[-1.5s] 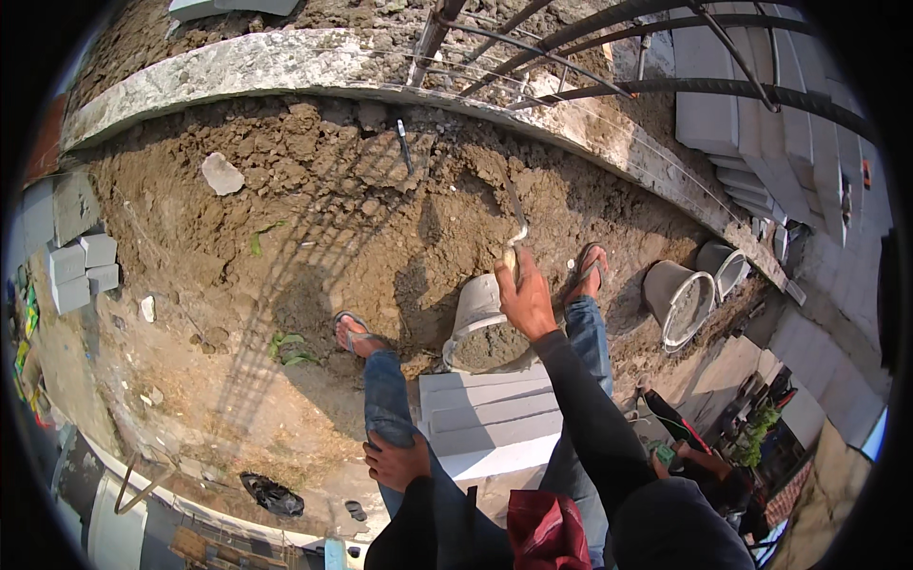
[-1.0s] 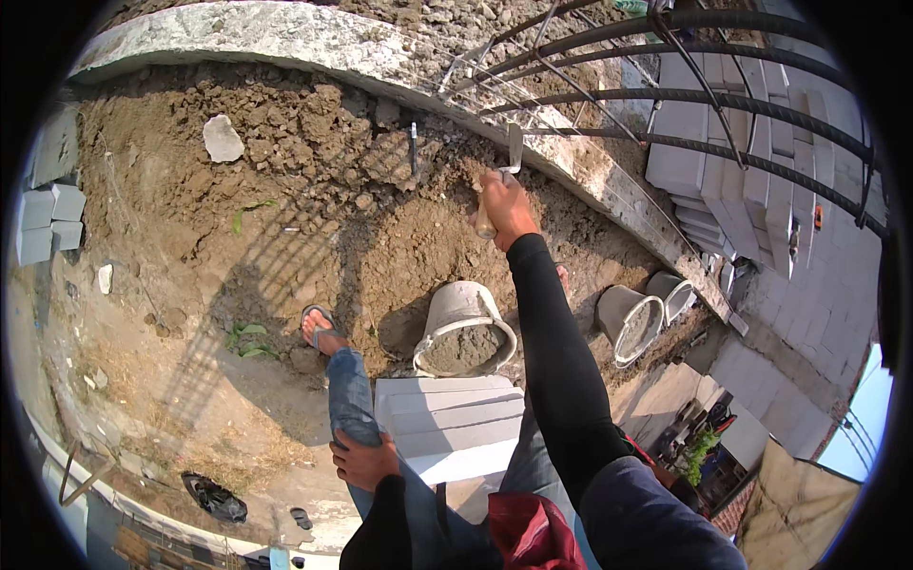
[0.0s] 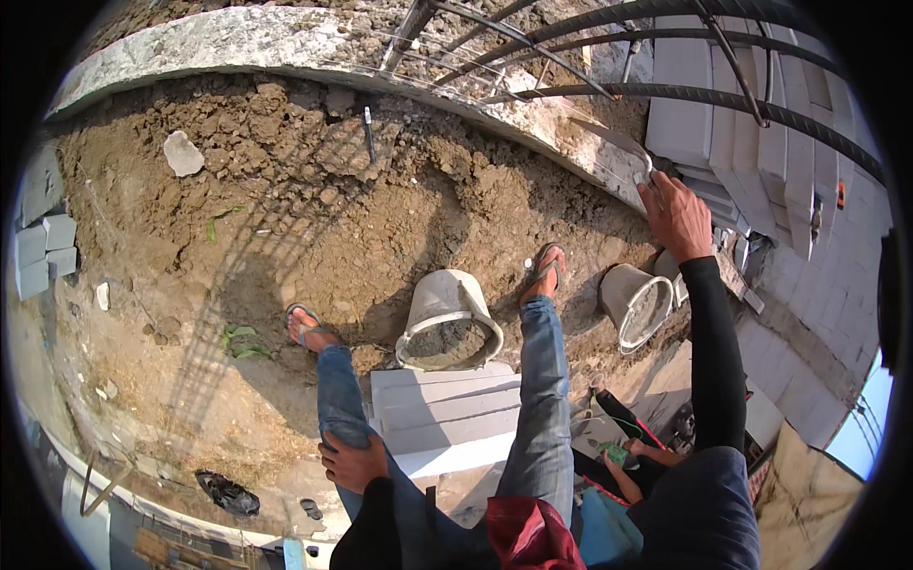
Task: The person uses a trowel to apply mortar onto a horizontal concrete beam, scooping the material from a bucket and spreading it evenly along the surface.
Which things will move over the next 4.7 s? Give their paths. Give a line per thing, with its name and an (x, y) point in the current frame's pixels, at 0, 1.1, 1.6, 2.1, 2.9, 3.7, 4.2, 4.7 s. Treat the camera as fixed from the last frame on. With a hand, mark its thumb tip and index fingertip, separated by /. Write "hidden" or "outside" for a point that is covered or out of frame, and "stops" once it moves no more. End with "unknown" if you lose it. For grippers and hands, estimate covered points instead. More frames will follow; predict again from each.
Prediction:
steel trowel with wooden handle: (631, 150) (544, 148) (624, 177) (455, 150) (443, 120) (359, 111) (358, 114) (535, 179)
right hand: (643, 188)/(655, 179) (571, 168)/(577, 158) (616, 214)/(627, 205) (438, 197)/(451, 191) (434, 126)/(421, 131) (365, 116)/(343, 123) (344, 128)/(336, 137) (517, 206)/(527, 210)

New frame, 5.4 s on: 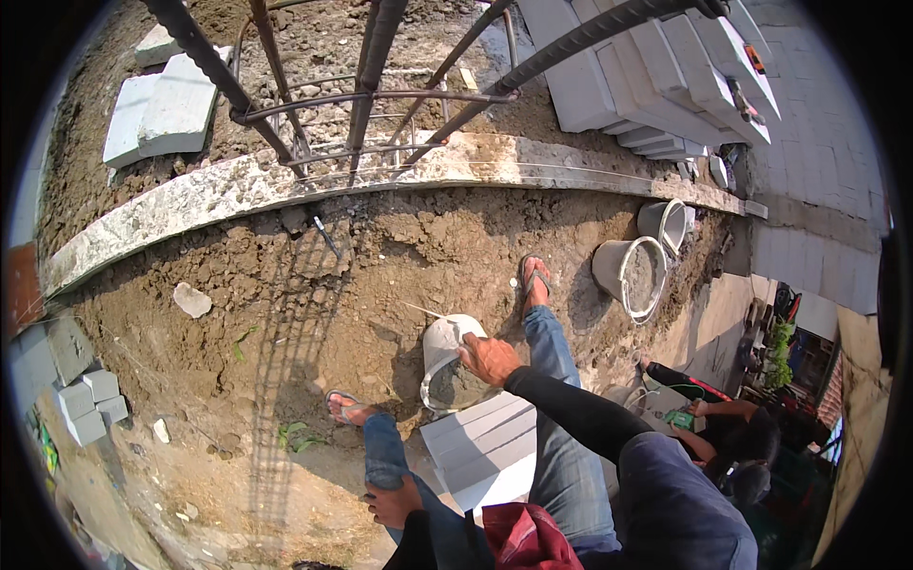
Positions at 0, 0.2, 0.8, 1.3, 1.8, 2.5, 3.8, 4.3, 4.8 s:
steel trowel with wooden handle: (444, 319) (507, 385) (598, 366) (583, 383) (457, 391) (512, 401) (641, 300) (602, 287) (631, 302)
left hand: (405, 479)/(367, 485) (384, 469)/(348, 474) (376, 439)/(353, 440) (443, 473)/(408, 456) (449, 508)/(404, 491) (433, 502)/(389, 482) (611, 425)/(597, 399) stops
right hand: (461, 355)/(469, 344) (508, 423)/(517, 410) (609, 412)/(615, 401) (589, 432)/(588, 422) (462, 406)/(466, 407) (515, 436)/(524, 428) (648, 326)/(650, 326) (608, 298)/(607, 315) (636, 312)/(636, 317)

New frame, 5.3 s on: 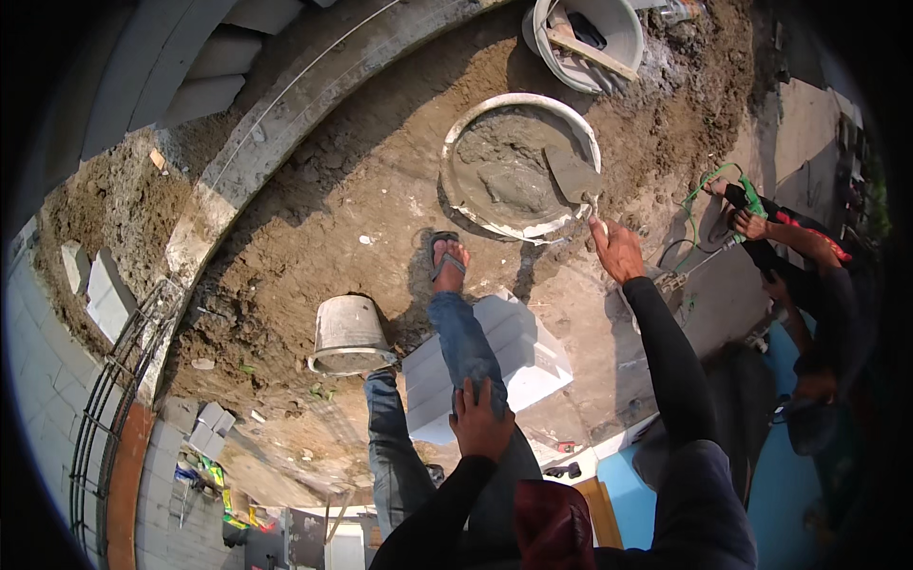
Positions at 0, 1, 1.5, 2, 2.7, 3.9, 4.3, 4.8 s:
steel trowel with wooden handle: (582, 188) (563, 204) (537, 208) (556, 200) (508, 200) (291, 285) (188, 235) (228, 228)
left hand: (507, 413)/(486, 381) (510, 412)/(489, 379) (514, 410)/(492, 378) (512, 409)/(490, 377) (509, 412)/(489, 379) (383, 447)/(351, 433) (394, 445)/(358, 436) (383, 447)/(350, 434)
right hand: (583, 223)/(593, 233) (569, 240)/(584, 242) (539, 224)/(561, 231) (566, 229)/(586, 227) (517, 219)/(535, 225) (307, 299)/(339, 309) (203, 239)/(218, 217) (257, 262)/(262, 244)

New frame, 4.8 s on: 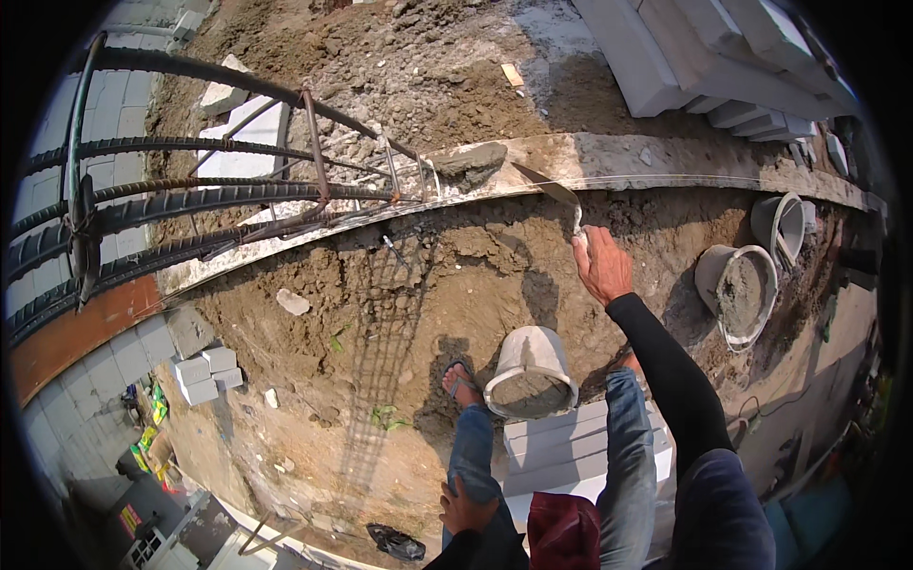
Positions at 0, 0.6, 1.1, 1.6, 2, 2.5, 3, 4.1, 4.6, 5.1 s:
steel trowel with wooden handle: (561, 194) (487, 223) (506, 186) (535, 212) (603, 359) (636, 362) (637, 343) (667, 310) (677, 297) (604, 340)
off-white mortar bucket with handle: (531, 373) (531, 373) (531, 373) (531, 373) (531, 373) (532, 373) (554, 370) (651, 295) (622, 294) (623, 293)
left hand: (495, 502)/(454, 478) (483, 500)/(443, 474) (481, 499)/(442, 472) (480, 503)/(443, 475) (465, 421)/(452, 414) (468, 404)/(482, 412) (491, 435)/(504, 447) (628, 333)/(610, 341) (554, 305)/(517, 298) (584, 289)/(568, 293)
right hand: (573, 244)/(582, 234) (494, 246)/(501, 250) (504, 216)/(516, 225) (550, 242)/(562, 242) (603, 392)/(600, 401) (633, 384)/(625, 401) (630, 369)/(623, 384) (662, 342)/(651, 343) (673, 342)/(675, 327) (606, 342)/(613, 347)

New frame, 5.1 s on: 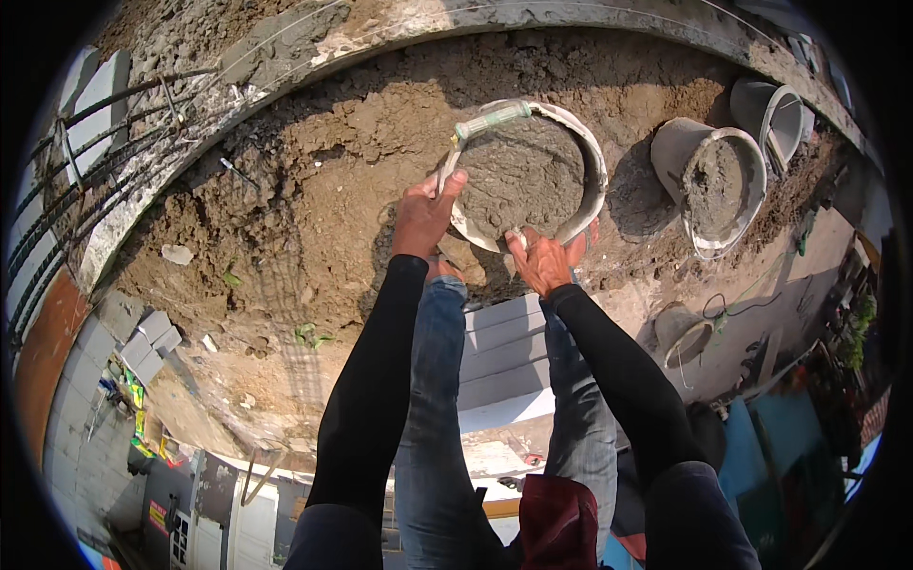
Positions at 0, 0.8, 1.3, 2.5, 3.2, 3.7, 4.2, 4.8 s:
steel trowel with wooden handle: (515, 232) (565, 224) (506, 241) outside (418, 60) (303, 69) (354, 52) (549, 136)
off-white mortar bucket with handle: (524, 174) (504, 178) stops
left hand: (465, 171)/(451, 176) (461, 452)/(412, 422) (465, 437)/(419, 407) (515, 405)/(462, 389) (491, 414)/(444, 392) (468, 419)/(423, 395) (462, 420)/(419, 394) (461, 419)/(418, 391)
right hand: (516, 237)/(530, 240) (561, 267)/(577, 270) (512, 259)/(522, 253) outside (429, 95)/(423, 126) (303, 90)/(327, 118) (373, 79)/(408, 85) (584, 204)/(592, 180)

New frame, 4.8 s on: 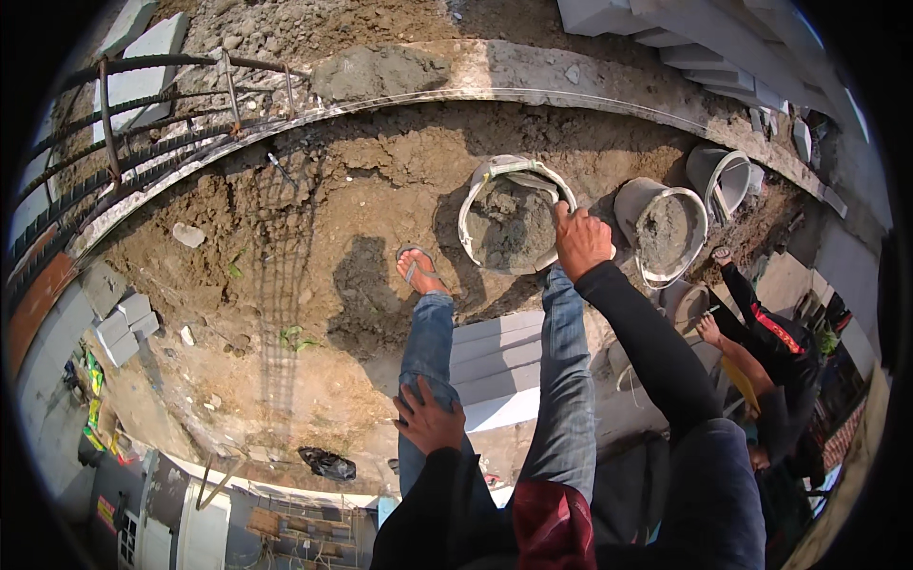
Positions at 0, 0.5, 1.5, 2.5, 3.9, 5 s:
steel trowel with wooden handle: (542, 188) (535, 243) (521, 266) (577, 150) (420, 104) (470, 94)
left hand: (452, 407)/(417, 380) (450, 414)/(416, 389) (449, 414)/(417, 389) (472, 402)/(435, 380) (451, 408)/(416, 386) (454, 406)/(420, 382)
right hand: (562, 239)/(569, 222) (530, 265)/(542, 260) (515, 272)/(515, 283) (612, 181)/(621, 201) (429, 121)/(426, 141) (475, 130)/(494, 134)

